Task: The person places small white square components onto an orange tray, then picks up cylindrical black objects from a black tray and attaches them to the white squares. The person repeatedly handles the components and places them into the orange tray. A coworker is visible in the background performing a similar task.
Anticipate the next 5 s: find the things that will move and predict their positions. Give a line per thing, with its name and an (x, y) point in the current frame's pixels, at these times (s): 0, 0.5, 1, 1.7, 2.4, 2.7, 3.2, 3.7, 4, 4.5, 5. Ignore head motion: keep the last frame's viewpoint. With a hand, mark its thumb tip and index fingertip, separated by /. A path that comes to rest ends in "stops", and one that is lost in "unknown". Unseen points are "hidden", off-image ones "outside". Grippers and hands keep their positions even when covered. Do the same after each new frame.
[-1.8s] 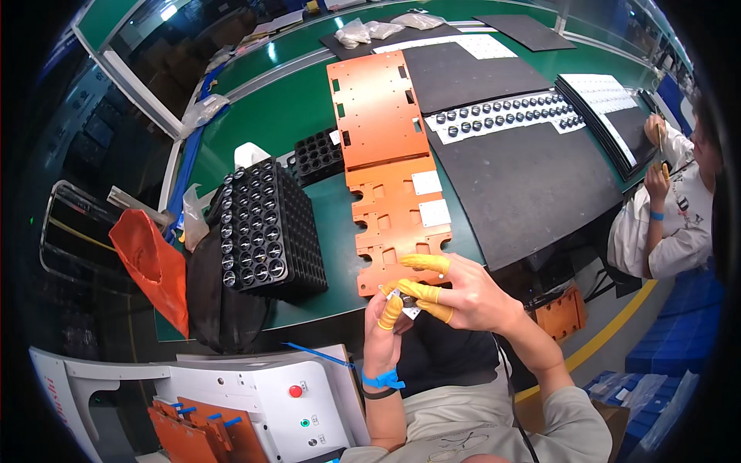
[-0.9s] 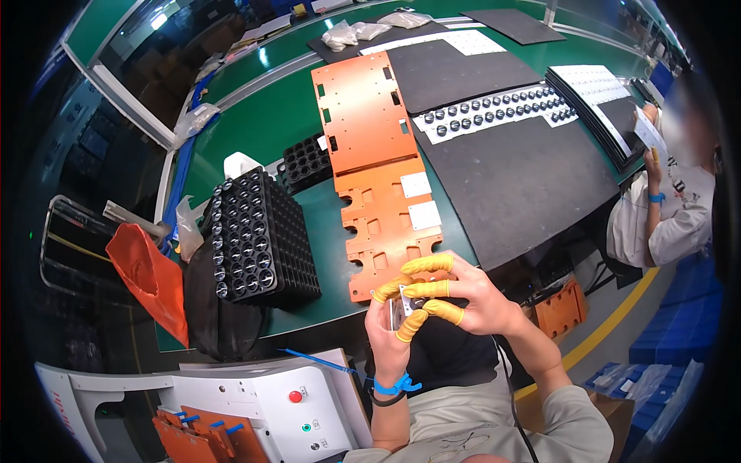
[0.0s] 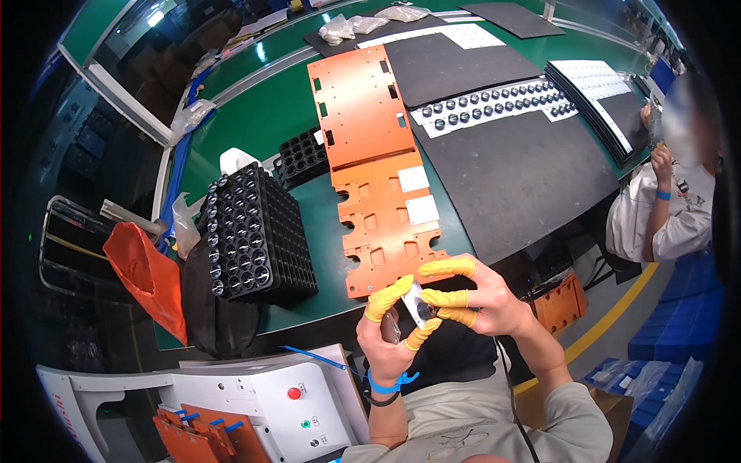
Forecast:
white square plate: (416, 304) (425, 306) (451, 249) (431, 246) (432, 247) (430, 243) (451, 238) stops
white square plate: hidden hidden hidden hidden hidden hidden hidden (352, 309) (345, 306) (346, 314) (350, 326)
black cylindrical lens: hidden hidden hidden hidden hidden hidden hidden hidden (236, 173) (226, 186) (419, 345)
left hand: (440, 323)/(401, 283) (447, 314)/(411, 284) (445, 294)/(414, 270) (379, 290)/(367, 276) (358, 283)/(346, 273) (360, 280)/(346, 270) (364, 291)/(357, 280) (342, 317)/(347, 285) (321, 298)/(350, 280) (312, 306)/(352, 293) (318, 314)/(355, 301)
right hand: (438, 318)/(427, 297) (446, 316)/(433, 292) (452, 261)/(460, 251) (435, 244)/(460, 261) (441, 245)/(457, 256) (435, 239)/(453, 246) (458, 222)/(476, 225) (244, 200)/(246, 180) (233, 177)/(240, 162) (222, 192)/(227, 176) (414, 354)/(415, 329)

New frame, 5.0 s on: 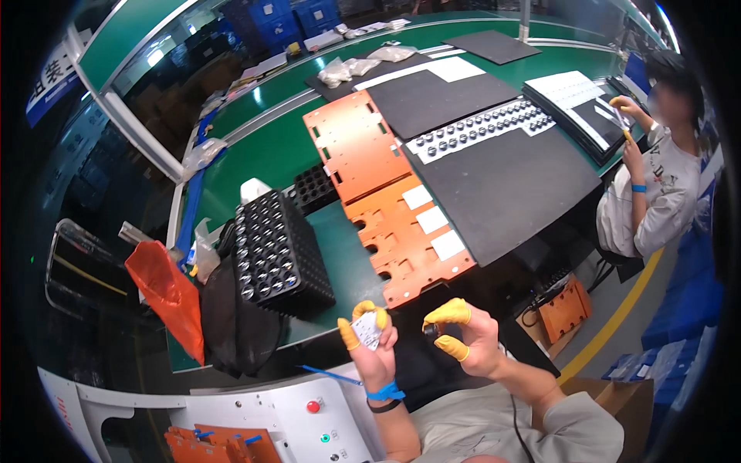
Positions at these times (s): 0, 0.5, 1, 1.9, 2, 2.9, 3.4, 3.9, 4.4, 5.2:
white square plate: (367, 329) (400, 298) (410, 308) (399, 304) (399, 305) (413, 304) (382, 276) (387, 274) stops
black cylindrical lens: (432, 331) (451, 309) (415, 311) (405, 311) (406, 311) (413, 308) hidden hidden hidden hidden
black cylindrical lens: hidden hidden hidden hidden hidden hidden hidden hidden (255, 292) (370, 313)
left hand: (338, 319)/(370, 306) (377, 301)/(398, 281) (403, 325)/(392, 294) (386, 308)/(401, 293) (387, 308)/(403, 294) (425, 317)/(402, 299) (373, 282)/(363, 289) (379, 283)/(369, 286) (345, 324)/(359, 310) (340, 324)/(378, 292)
right hand: (428, 341)/(426, 317) (451, 321)/(448, 298) (425, 320)/(416, 294) (416, 318)/(405, 296) (416, 320)/(406, 297) (422, 313)/(404, 292) (443, 270)/(434, 243) (398, 295)/(386, 274) (267, 295)/(270, 276) (382, 321)/(368, 298)

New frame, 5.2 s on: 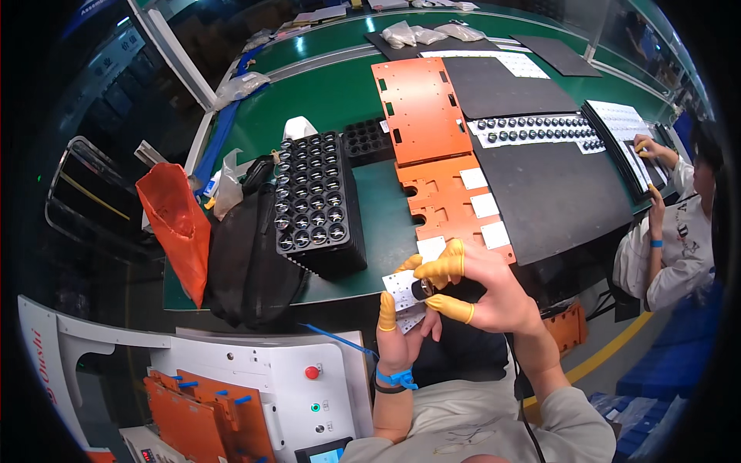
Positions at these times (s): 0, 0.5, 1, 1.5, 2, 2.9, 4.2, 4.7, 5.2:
white square plate: (402, 289) (435, 291) (453, 298) (464, 304) (470, 305) (471, 290) (419, 217) (422, 220) (427, 217)
white square plate: (411, 318) (417, 316) (428, 311) (436, 317) (443, 315) (437, 307) hidden hidden (387, 288)
black cylindrical lens: (423, 289) (440, 292) (454, 300) (463, 304) (470, 306) (459, 289) hidden hidden hidden
left hand: (379, 294)/(421, 266) (444, 308)/(418, 264) (466, 314)/(437, 279) (474, 320)/(447, 288) (483, 319)/(453, 287) (455, 308)/(452, 275) (402, 223)/(391, 228) (408, 221)/(396, 231) (409, 270)/(393, 254)
right hand: (433, 300)/(425, 272) (446, 300)/(441, 275) (463, 312)/(456, 288) (476, 313)/(467, 293) (480, 316)/(470, 296) (461, 303)/(463, 279) (469, 285)/(476, 273) (460, 292)/(465, 279) (431, 310)/(428, 298)

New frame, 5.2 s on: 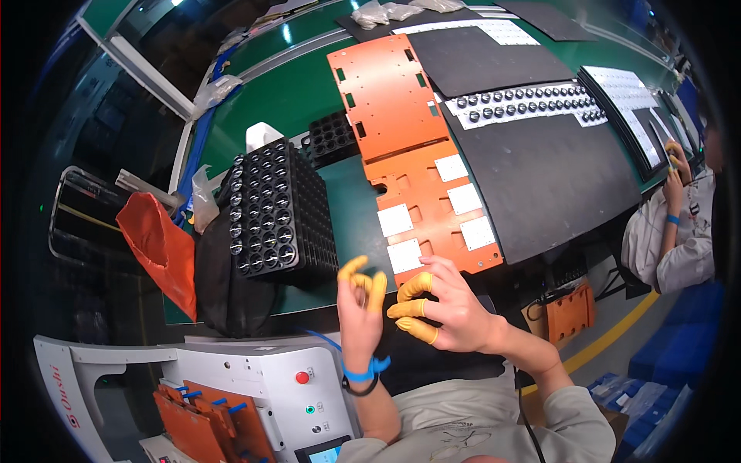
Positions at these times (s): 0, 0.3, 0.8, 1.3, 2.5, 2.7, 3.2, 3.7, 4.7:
white square plate: (361, 296) (360, 346) (366, 358) (372, 323) (423, 314) (421, 310) (436, 313) (446, 308) (378, 190)
black cylindrical lens: hidden hidden hidden (386, 316) (433, 317) (431, 314) (435, 313) (439, 303) hidden
left hand: (383, 276)/(367, 258) (353, 345)/(362, 309) (360, 360)/(364, 326) (368, 347)/(359, 291) (443, 334)/(411, 286) (445, 332)/(409, 283) (404, 311)/(440, 279) (463, 326)/(433, 279) (368, 191)/(358, 202)
right hand: (402, 324)/(396, 313) (331, 313)/(315, 298) (249, 245)/(249, 232) (390, 330)/(385, 304) (437, 329)/(433, 300) (437, 329)/(433, 305) (440, 319)/(436, 300) (444, 310)/(439, 289) (469, 281)/(474, 250)

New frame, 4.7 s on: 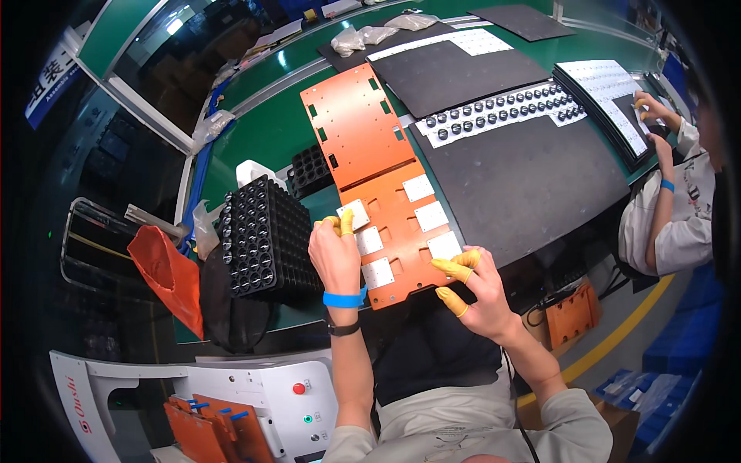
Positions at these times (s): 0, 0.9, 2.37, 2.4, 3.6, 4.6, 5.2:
orange hinged fixture tray: (381, 181) (381, 181) (398, 232) (398, 232) (403, 254) outside outside
left hand: (345, 216)/(338, 227) (354, 212)/(352, 221) (366, 280)/(368, 278) (369, 283)/(371, 280) (408, 317)/(391, 304) outside outside
right hand: (439, 294)/(438, 264) (391, 182)/(389, 155) (451, 257)/(438, 245) (451, 259)/(438, 245) (472, 219)/(459, 218) outside outside

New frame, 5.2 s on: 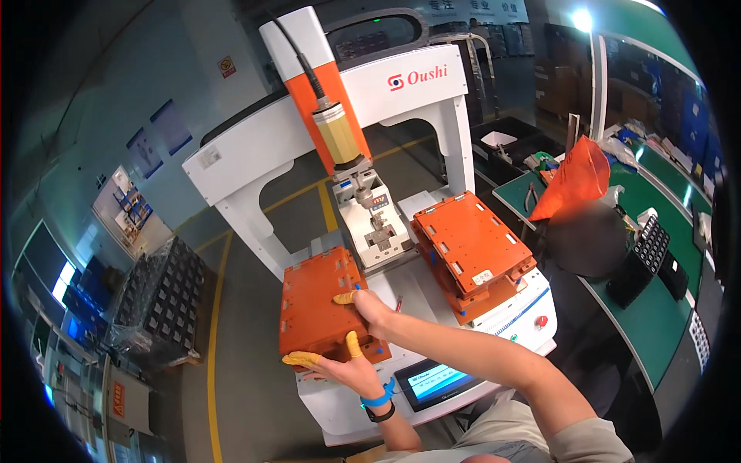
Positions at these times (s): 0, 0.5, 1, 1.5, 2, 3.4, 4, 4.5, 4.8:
orange hinged fixture tray: (321, 303) (342, 307) (342, 307) (342, 307) (342, 307) hidden hidden hidden hidden
orange hinged fixture with white label: (470, 243) (470, 243) (469, 248) (470, 233) (494, 286) (661, 339) (667, 328) (670, 325) (683, 315)
left hand: (351, 331)/(292, 354) (358, 366)/(315, 374) (393, 403)/(366, 401) (423, 381)/(402, 369) (445, 321)/(455, 303) (626, 354)/(623, 341) stops
right hand: (336, 297)/(329, 299) (432, 300)/(419, 268) (481, 277)/(473, 250) (478, 275)/(467, 260) (482, 331)/(483, 322) (659, 357)/(654, 351) (640, 373)/(658, 344) (658, 359)/(668, 339) unknown

